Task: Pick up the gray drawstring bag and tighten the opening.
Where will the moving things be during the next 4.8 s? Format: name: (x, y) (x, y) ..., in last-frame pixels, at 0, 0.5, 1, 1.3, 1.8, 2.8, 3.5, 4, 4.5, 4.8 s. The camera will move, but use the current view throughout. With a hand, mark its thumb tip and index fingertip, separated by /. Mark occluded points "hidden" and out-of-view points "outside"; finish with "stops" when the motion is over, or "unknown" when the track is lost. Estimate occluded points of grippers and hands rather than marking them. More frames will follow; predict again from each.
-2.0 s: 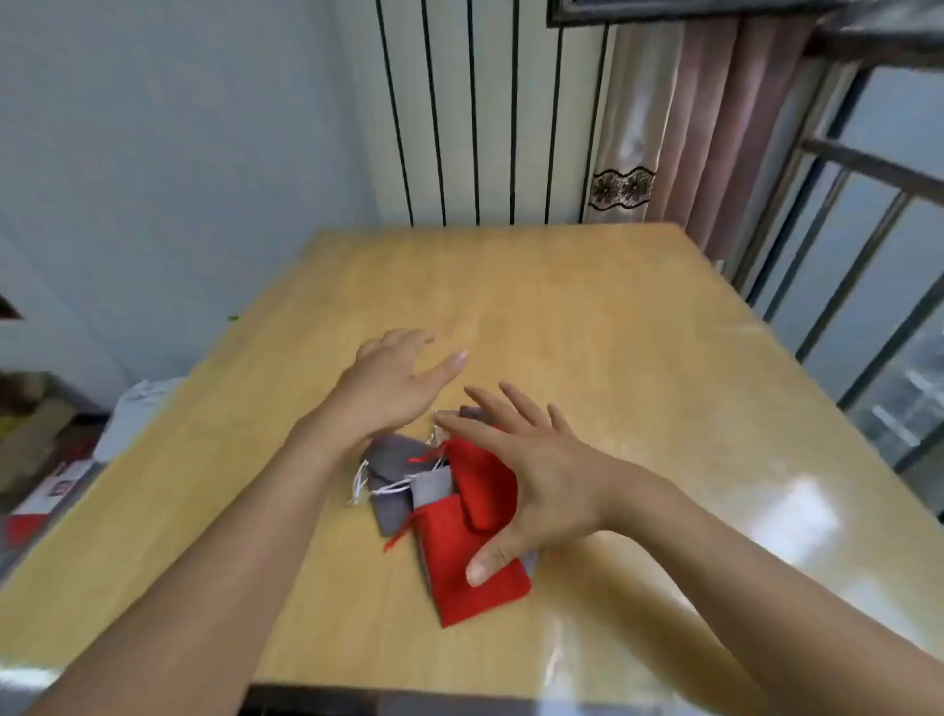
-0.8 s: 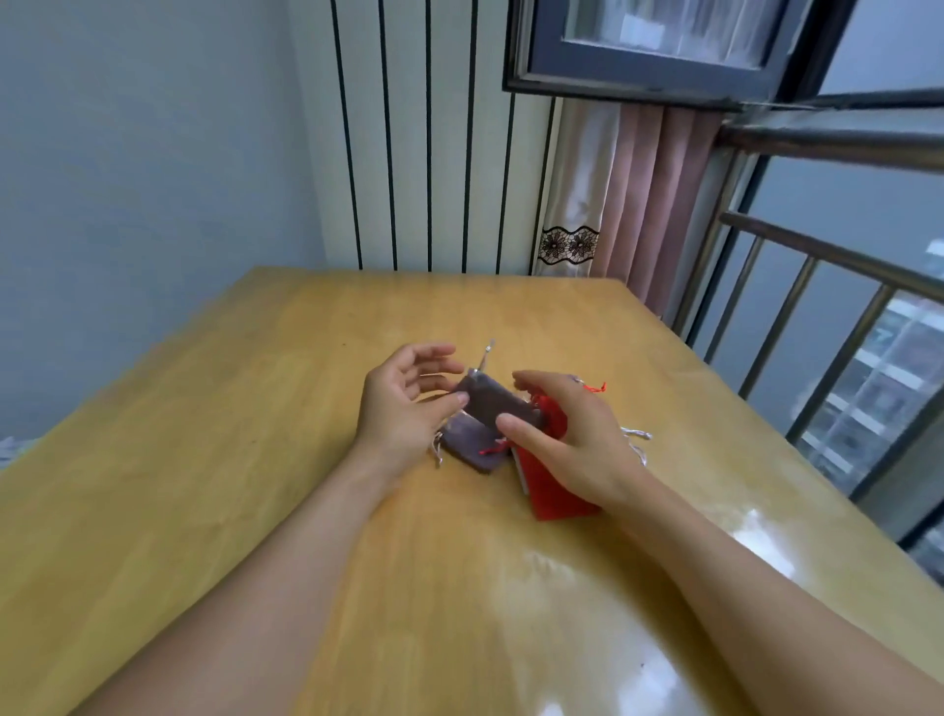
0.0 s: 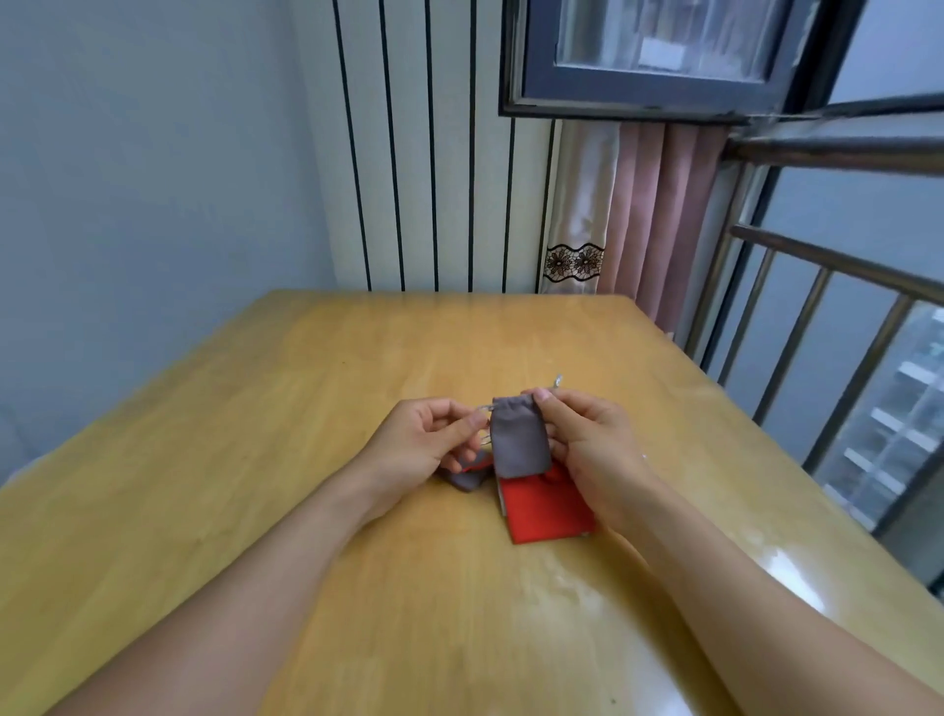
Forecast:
small gray drawstring bag: (519, 437) (491, 434) (491, 410) (489, 405) (473, 463) (480, 501) (504, 494) (494, 481) (488, 491) (478, 482)
left hand: (482, 420)/(481, 437) (451, 371)/(464, 401) (447, 361)/(463, 377) (450, 362)/(463, 374) (488, 396)/(501, 400) (515, 429)/(523, 461) (511, 415)/(515, 437) (500, 410)/(508, 412) (504, 433)/(502, 421) (505, 425)/(498, 412)
right hand: (534, 393)/(520, 410) (530, 397)/(529, 412) (528, 375)/(514, 384) (536, 382)/(532, 393) (519, 396)/(505, 394) (501, 418)/(508, 420) (527, 406)/(520, 402) (501, 442)/(507, 419) (493, 455)/(495, 442) (492, 436)/(510, 440)

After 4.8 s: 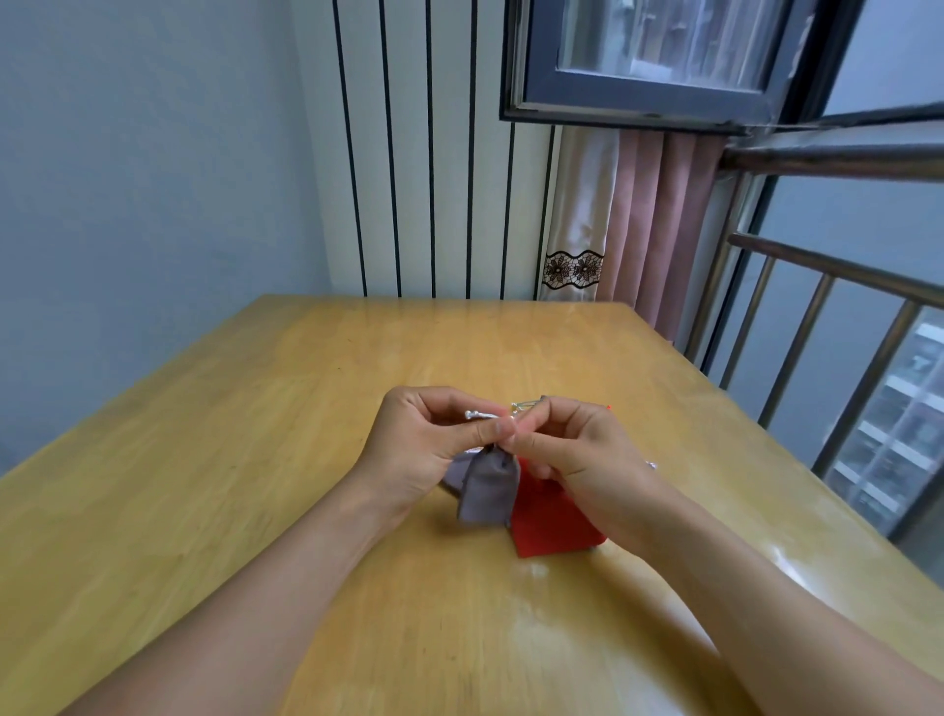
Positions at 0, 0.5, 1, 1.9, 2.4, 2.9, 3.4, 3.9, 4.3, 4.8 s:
small gray drawstring bag: (488, 489) (495, 485) (508, 430) (506, 468) (505, 464) (489, 461) (476, 468) (479, 491) (474, 477) (466, 482)
left hand: (514, 428)/(507, 415) (524, 428)/(516, 417) (462, 369)/(484, 383) (516, 418)/(499, 438) (502, 407)/(477, 458) (510, 407)/(511, 442) (498, 403)/(512, 422) (506, 440)/(517, 458) (524, 434)/(520, 439) (498, 436)/(502, 410)
right hand: (501, 440)/(519, 445) (507, 431)/(504, 437) (556, 371)/(538, 384) (533, 386)/(555, 418) (526, 400)/(555, 419) (512, 419)/(536, 466) (515, 425)/(521, 442) (517, 449)/(523, 442) (524, 436)/(529, 442) (521, 436)/(522, 425)

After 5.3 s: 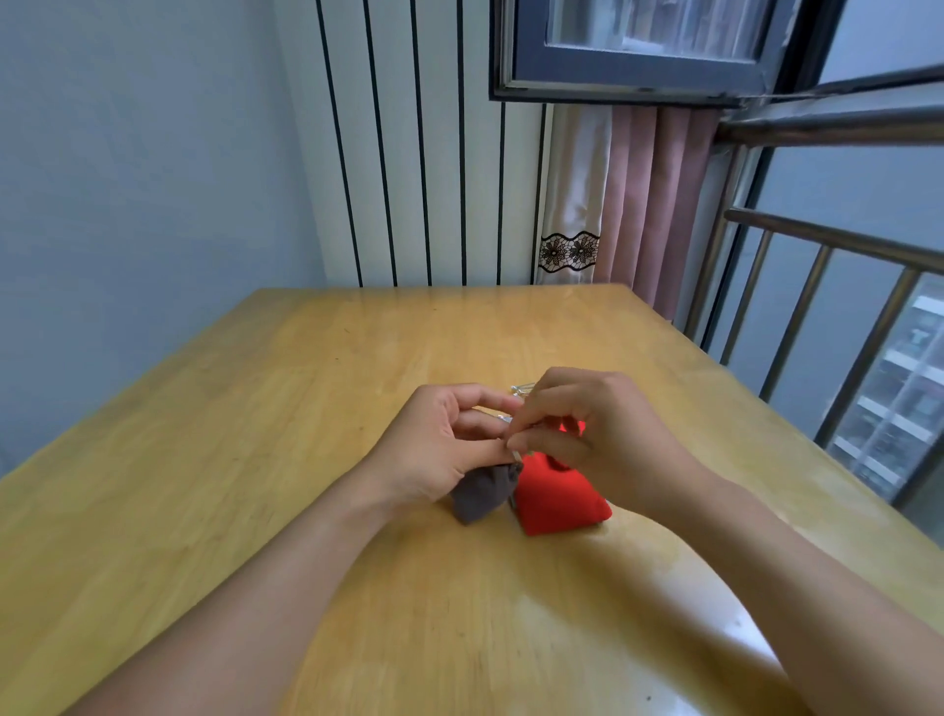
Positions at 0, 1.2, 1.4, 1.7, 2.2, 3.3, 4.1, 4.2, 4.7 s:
small gray drawstring bag: (484, 492) (499, 463) (503, 458) (497, 454) (522, 459) (511, 455) (499, 448) (498, 437) (495, 423)
left hand: (521, 452)/(525, 415) (515, 404)/(527, 396) (515, 400)/(521, 395) (506, 393)/(510, 389) (514, 394)/(522, 388) (517, 404)/(510, 400) (504, 394)/(521, 399) (495, 387)/(509, 391) (468, 371)/(485, 381)
right hand: (512, 443)/(513, 441) (529, 413)/(528, 414) (527, 404)/(512, 419) (520, 411)/(506, 418) (526, 403)/(513, 423) (520, 399)/(504, 406) (523, 389)/(522, 406) (525, 389)/(523, 404) (523, 378)/(523, 402)

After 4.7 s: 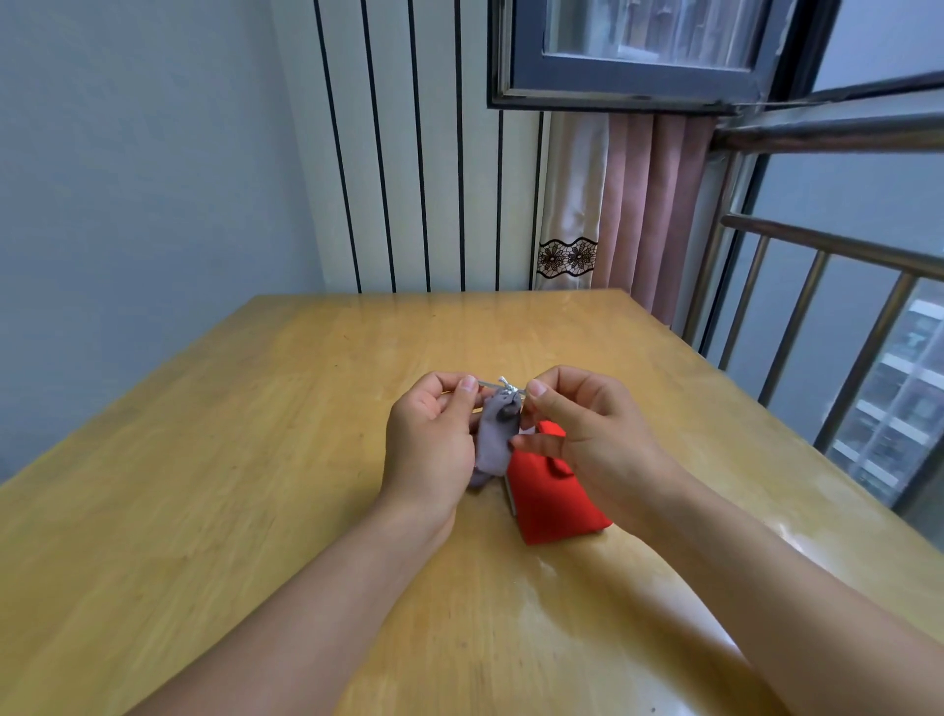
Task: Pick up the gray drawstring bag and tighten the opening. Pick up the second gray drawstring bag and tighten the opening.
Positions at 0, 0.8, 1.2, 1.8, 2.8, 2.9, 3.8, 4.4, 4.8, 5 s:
small gray drawstring bag: (497, 433) (356, 414) (338, 428) stops
small gray drawstring bag: hidden (456, 461) (492, 463) (507, 448) (497, 418) (505, 380) (497, 449) (513, 484) (524, 482) (523, 472)
small gray drawstring bag: (555, 391) (555, 391) (601, 370) hidden (557, 427) (557, 427) hidden hidden hidden hidden
large red drawstring bag: (558, 503) (558, 503) (577, 497) (619, 530) stops
small red drawstring bag: (556, 450) (556, 450) (606, 434) hidden (621, 467) stops
light gray drawstring bag: hidden (515, 461) (545, 430) (561, 462) stops
left hand: (468, 379)/(485, 388) (376, 414)/(339, 406) (519, 463)/(486, 452) (497, 392)/(511, 398) (424, 371)/(427, 405) (423, 364)/(430, 401) (503, 389)/(514, 371) (514, 406)/(526, 409) (526, 417)/(530, 428) (506, 402)/(516, 416)
right hand: (523, 385)/(523, 409) (571, 400)/(581, 420) (612, 366)/(616, 361) (514, 417)/(512, 405) (564, 378)/(568, 417) (567, 380)/(566, 414) (536, 374)/(519, 392) (513, 420)/(504, 415) (523, 397)/(507, 400) (535, 395)/(526, 376)

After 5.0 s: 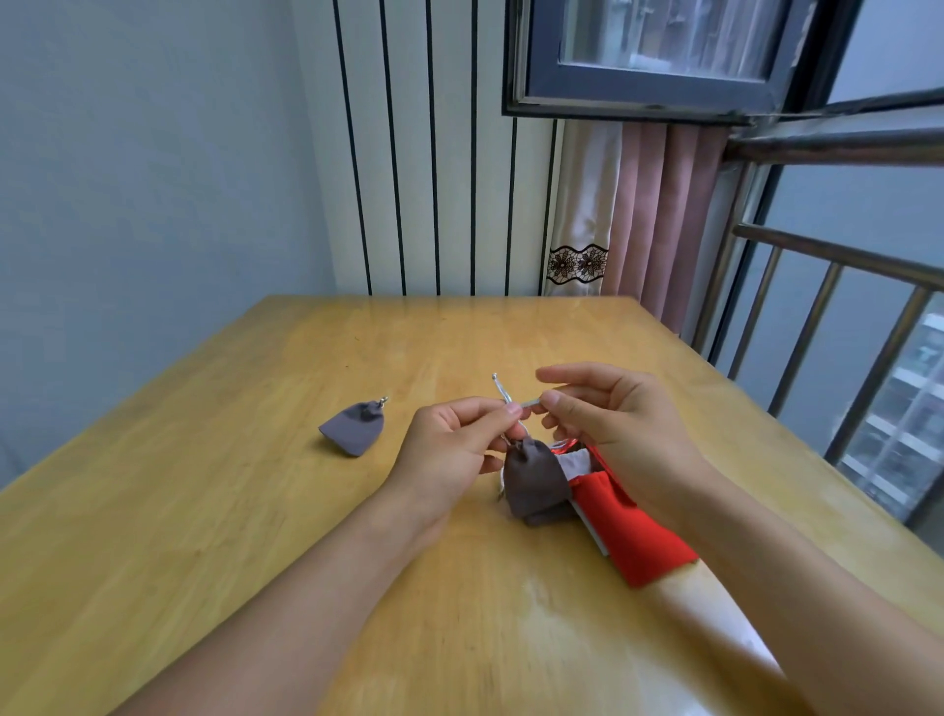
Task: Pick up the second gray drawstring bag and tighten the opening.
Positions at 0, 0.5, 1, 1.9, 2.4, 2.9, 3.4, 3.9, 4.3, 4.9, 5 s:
small gray drawstring bag: (533, 477) (533, 480) (526, 479) (524, 403) (519, 434) (521, 436) (496, 471) (506, 479) (499, 512) (510, 492) (506, 493)
left hand: (517, 406)/(527, 421) (526, 415)/(533, 415) (525, 417)/(533, 409) (480, 364)/(490, 375) (508, 399)/(506, 396) (507, 433)/(500, 453) (526, 428)/(528, 441) (516, 426)/(529, 436) (530, 462)/(533, 468) (538, 444)/(533, 418) (535, 445)/(530, 414)
right hand: (546, 401)/(538, 382) (520, 430)/(518, 425) (527, 417)/(512, 408) (557, 393)/(546, 361) (511, 443)/(536, 434) (535, 447)/(545, 458) (527, 444)/(538, 462) (539, 432)/(536, 420) (542, 464)/(538, 460) (533, 424)/(543, 428) (532, 428)/(538, 430)

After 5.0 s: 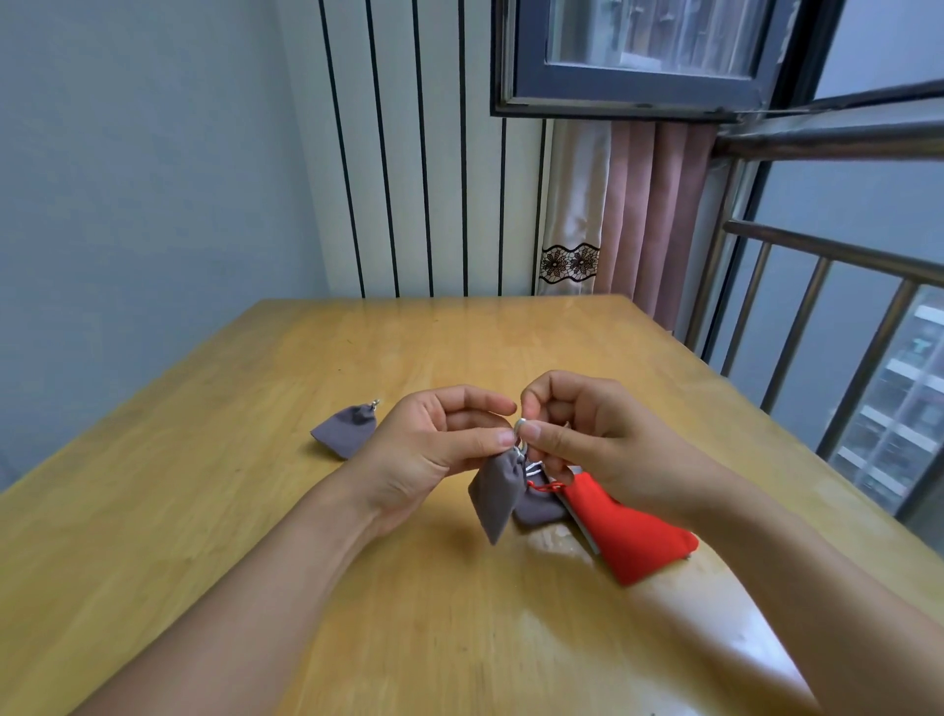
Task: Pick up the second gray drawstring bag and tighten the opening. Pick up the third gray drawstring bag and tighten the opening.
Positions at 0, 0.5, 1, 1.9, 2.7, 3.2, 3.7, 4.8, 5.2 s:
small gray drawstring bag: (497, 493) (490, 508) (516, 481) (514, 478) (511, 474) (517, 473) (498, 450) (360, 448) (325, 448)
small gray drawstring bag: hidden hidden hidden hidden (584, 412) (584, 412) (584, 412) (584, 412) (570, 443)
left hand: (525, 445)/(519, 414) (523, 461)/(527, 421) (513, 421)/(516, 383) (510, 421)/(519, 413) (506, 422)/(521, 408) (528, 429)/(530, 405) (493, 392)/(497, 398) (376, 424)/(333, 406) (497, 428)/(477, 444)
right hand: (522, 428)/(528, 429) (517, 457)/(507, 451) (529, 426)/(520, 421) (520, 431)/(511, 438) (515, 410)/(521, 438) (525, 415)/(518, 420) (531, 398)/(544, 414) (567, 412)/(583, 424) (581, 430)/(582, 430)

